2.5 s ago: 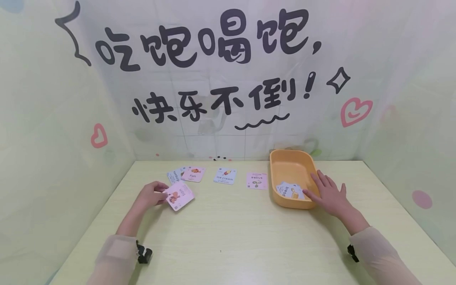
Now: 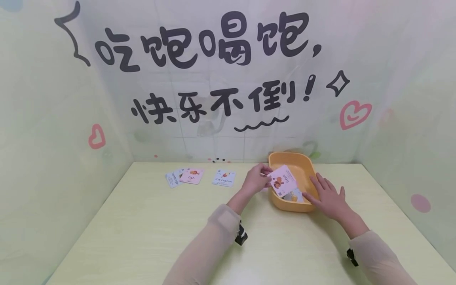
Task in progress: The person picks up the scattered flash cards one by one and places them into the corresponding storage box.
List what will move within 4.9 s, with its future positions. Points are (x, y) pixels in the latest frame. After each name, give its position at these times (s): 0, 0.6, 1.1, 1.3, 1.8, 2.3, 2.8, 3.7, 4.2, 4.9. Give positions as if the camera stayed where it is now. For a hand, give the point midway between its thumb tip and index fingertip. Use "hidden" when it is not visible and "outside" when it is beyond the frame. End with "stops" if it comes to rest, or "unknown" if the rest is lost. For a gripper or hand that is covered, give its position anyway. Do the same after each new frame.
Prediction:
pink lion flash card: (282, 180) (282, 187) (290, 195) stops
left hand: (265, 175) (270, 180) (266, 179) (261, 178) (244, 174) (225, 168) (207, 165) (184, 174) (184, 180) (179, 175)

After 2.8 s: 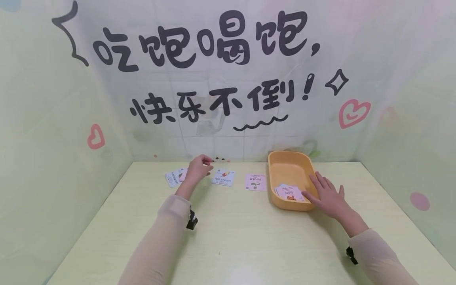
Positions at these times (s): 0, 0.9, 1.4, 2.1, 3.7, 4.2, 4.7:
pink fish flash card: (183, 176) (183, 176) (192, 174) (194, 174) (218, 164) (234, 164) (250, 167)
left hand: (206, 164) (184, 174) (184, 180) (178, 175) (202, 164) (217, 163) (233, 165)

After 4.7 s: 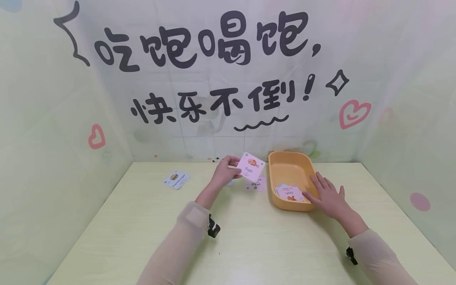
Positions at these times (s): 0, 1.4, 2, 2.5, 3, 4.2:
pink fish flash card: (251, 167) (281, 181) (291, 194) stops
left hand: (234, 165) (266, 176) (265, 175) (249, 171) (228, 166) (176, 163)

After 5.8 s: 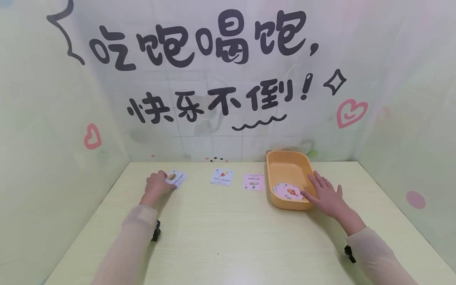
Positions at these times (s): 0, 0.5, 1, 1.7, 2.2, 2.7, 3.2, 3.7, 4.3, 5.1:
blue hamburger flash card: (175, 179) (174, 179) (176, 178) (182, 176) (189, 173) (199, 171) (212, 169) (233, 169) (261, 173) (280, 185)
left hand: (164, 181) (161, 179) (159, 177) (166, 173) (172, 171) (183, 168) (196, 166) (217, 164) (247, 168) (264, 177)

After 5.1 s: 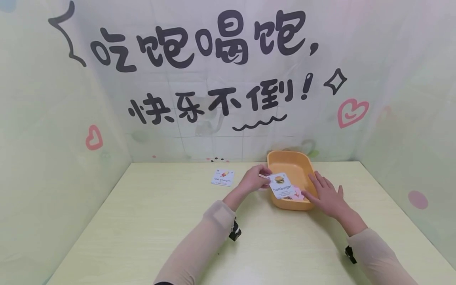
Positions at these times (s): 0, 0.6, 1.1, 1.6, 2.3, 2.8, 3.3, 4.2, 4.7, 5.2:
blue ice cream flash card: (222, 178) (222, 178) (222, 178) (222, 178) (225, 179) (224, 181) (227, 179) (258, 172) (274, 179) (288, 193)
left hand: (265, 178) (261, 178) (242, 175) (222, 179) (216, 182) (213, 177) (217, 171) (244, 166) (263, 171) (266, 175)

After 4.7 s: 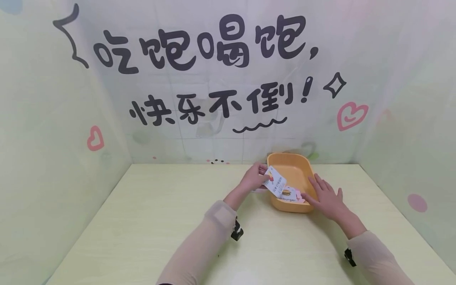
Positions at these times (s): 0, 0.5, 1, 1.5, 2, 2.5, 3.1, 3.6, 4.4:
blue ice cream flash card: (274, 181) (287, 195) stops
pink snake flash card: (255, 185) (255, 185) (255, 185) (255, 185) (250, 190) (249, 192) (253, 186) (258, 177) (277, 186)
left hand: (263, 173) (265, 177) (251, 179) (245, 188) (243, 190) (238, 189) (239, 177) (243, 168) (264, 174)

